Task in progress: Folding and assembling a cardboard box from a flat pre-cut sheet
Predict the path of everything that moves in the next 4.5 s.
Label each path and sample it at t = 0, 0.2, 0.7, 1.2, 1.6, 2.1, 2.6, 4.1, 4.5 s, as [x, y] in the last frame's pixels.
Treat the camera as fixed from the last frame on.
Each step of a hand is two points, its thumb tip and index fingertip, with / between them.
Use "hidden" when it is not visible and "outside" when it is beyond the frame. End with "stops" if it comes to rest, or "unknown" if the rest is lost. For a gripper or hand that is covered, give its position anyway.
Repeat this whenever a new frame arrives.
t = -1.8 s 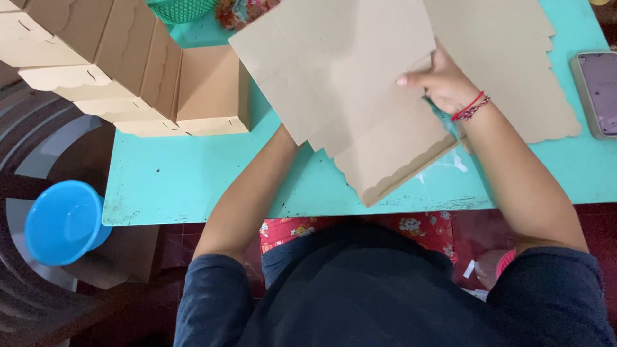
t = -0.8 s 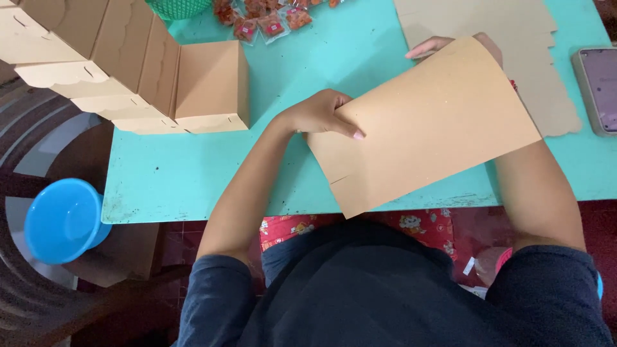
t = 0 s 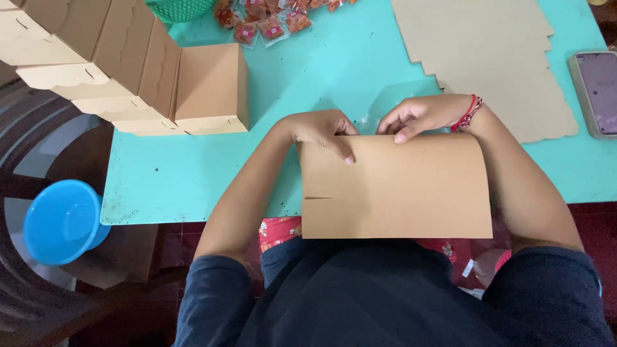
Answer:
brown pre-cut cardboard box sheet: [395, 185] [392, 184] [377, 178] [380, 177] [377, 173] [378, 168] [379, 167] [384, 165] [384, 163]
left hand: [350, 165]/[358, 156] [362, 152]/[363, 147] [365, 125]/[345, 127] [368, 120]/[347, 127] [370, 113]/[349, 125] [370, 106]/[349, 119] [369, 106]/[348, 119] [360, 103]/[338, 117] [359, 102]/[340, 117]
right hand: [398, 142]/[378, 143] [397, 146]/[386, 148] [389, 142]/[386, 140] [379, 135]/[385, 138] [380, 130]/[384, 135] [384, 126]/[391, 130] [385, 127]/[394, 131] [375, 107]/[389, 115] [379, 104]/[392, 113]

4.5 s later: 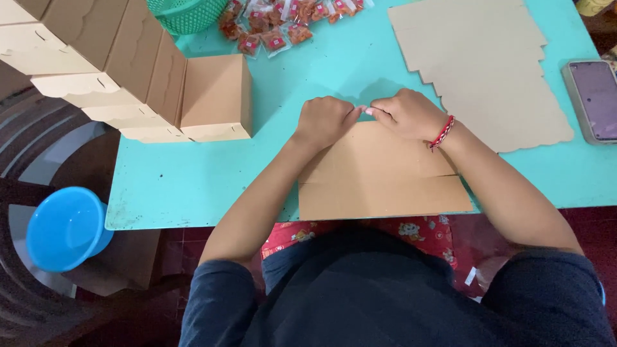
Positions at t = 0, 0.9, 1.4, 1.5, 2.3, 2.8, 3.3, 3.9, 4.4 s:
brown pre-cut cardboard box sheet: [382, 169] [386, 168] [385, 168] [385, 169] [384, 171] [384, 170] [382, 163] [389, 140] [383, 77]
left hand: [357, 109]/[339, 124] [357, 113]/[334, 124] [356, 115]/[334, 124] [356, 117]/[334, 125] [360, 117]/[333, 127] [365, 116]/[339, 124] [360, 109]/[334, 118] [349, 89]/[324, 104] [302, 59]/[292, 88]
right hand: [376, 111]/[389, 119] [379, 112]/[390, 117] [378, 113]/[387, 117] [378, 114]/[388, 119] [375, 114]/[387, 118] [375, 113]/[391, 124] [379, 101]/[406, 110] [431, 41]/[423, 55] [441, 34]/[436, 33]

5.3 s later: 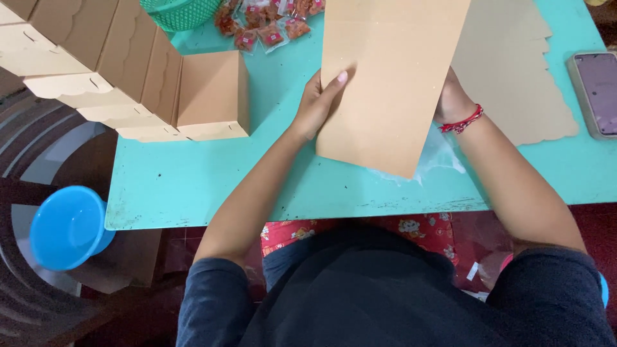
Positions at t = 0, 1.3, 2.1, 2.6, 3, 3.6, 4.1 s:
brown pre-cut cardboard box sheet: [386, 77] [366, 61] [367, 68] [363, 75] [364, 76] [364, 75] [366, 72]
left hand: [349, 71]/[352, 67] [318, 62]/[325, 65] [342, 81]/[323, 55] [350, 86]/[330, 57] [349, 86]/[329, 56] [351, 85]/[330, 55] [357, 89]/[333, 57]
right hand: [422, 43]/[432, 23] [420, 45]/[418, 27] [404, 58]/[404, 29] [389, 71]/[372, 63] [380, 78]/[368, 63] [399, 66]/[377, 80] [374, 97]/[373, 76]

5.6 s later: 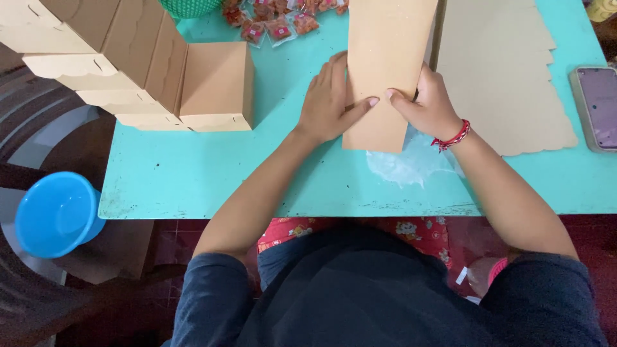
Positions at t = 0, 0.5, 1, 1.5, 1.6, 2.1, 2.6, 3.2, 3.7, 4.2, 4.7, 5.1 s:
brown pre-cut cardboard box sheet: [388, 66] [387, 65] [390, 64] [407, 52] [427, 46] [400, 31] [377, 56] [371, 57] [372, 56] [370, 56] [352, 49] [349, 46]
left hand: [375, 98]/[354, 58] [370, 90]/[346, 43] [373, 95]/[359, 53] [375, 98]/[361, 52] [375, 93]/[356, 46] [381, 112]/[375, 100] [371, 83]/[376, 92] [358, 88]/[355, 111] [358, 93]/[365, 99] [349, 92]/[357, 102] [322, 91]/[334, 98] [317, 92]/[327, 99]
right hand: [393, 91]/[395, 74] [391, 88]/[398, 60] [397, 78]/[398, 60] [421, 61]/[412, 49] [444, 52]/[435, 46] [430, 70]/[417, 66] [389, 80]/[396, 91] [384, 84]/[385, 93] [380, 86]/[386, 93] [377, 84]/[382, 91] [414, 58]/[418, 71] [433, 52]/[429, 63]

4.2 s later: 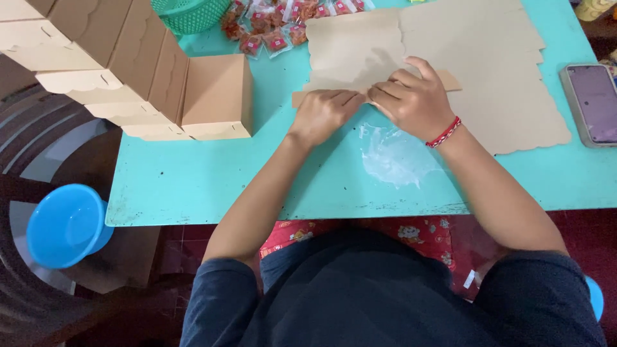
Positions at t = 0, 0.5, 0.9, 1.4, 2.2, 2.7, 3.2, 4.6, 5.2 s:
brown pre-cut cardboard box sheet: [362, 60] [345, 54] [342, 52] [341, 50] [359, 54] [360, 50] [365, 46] [354, 45] [348, 46]
left hand: [344, 95]/[352, 104] [318, 95]/[330, 101] [313, 96]/[322, 102] [310, 96]/[321, 101] [341, 85]/[344, 92] [334, 79]/[332, 84] [326, 75]/[314, 83] [315, 87]/[325, 91] [326, 79]/[316, 89]
right hand: [369, 86]/[375, 93] [405, 60]/[410, 73] [423, 54]/[421, 65] [448, 53]/[428, 51] [381, 72]/[384, 83] [393, 63]/[392, 78] [397, 65]/[398, 77] [397, 64]/[406, 77] [443, 44]/[439, 59]

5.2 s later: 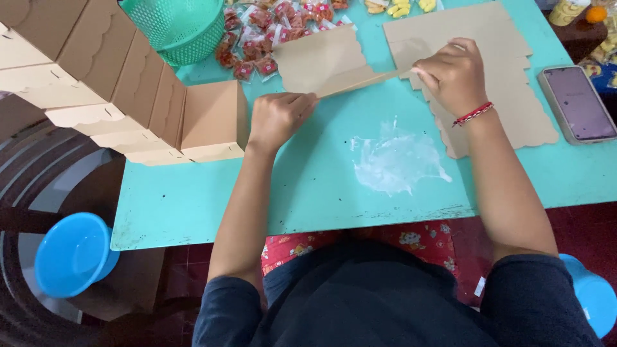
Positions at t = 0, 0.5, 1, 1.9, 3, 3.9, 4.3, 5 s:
brown pre-cut cardboard box sheet: [333, 67] [344, 85] [350, 101] [390, 96] [408, 78] [377, 83] [393, 81] [404, 78]
left hand: [314, 98]/[306, 109] [332, 111]/[326, 102] [347, 142]/[362, 97] [359, 118]/[342, 80] [301, 93]/[298, 85] [299, 84]/[300, 68] [295, 89]/[309, 92] [313, 92]/[319, 91]
right hand: [421, 59]/[419, 73] [419, 63]/[424, 47] [410, 57]/[428, 41] [439, 60]/[433, 37] [489, 39]/[484, 20] [425, 61]/[417, 52] [319, 138]/[316, 125] [320, 124]/[316, 111]

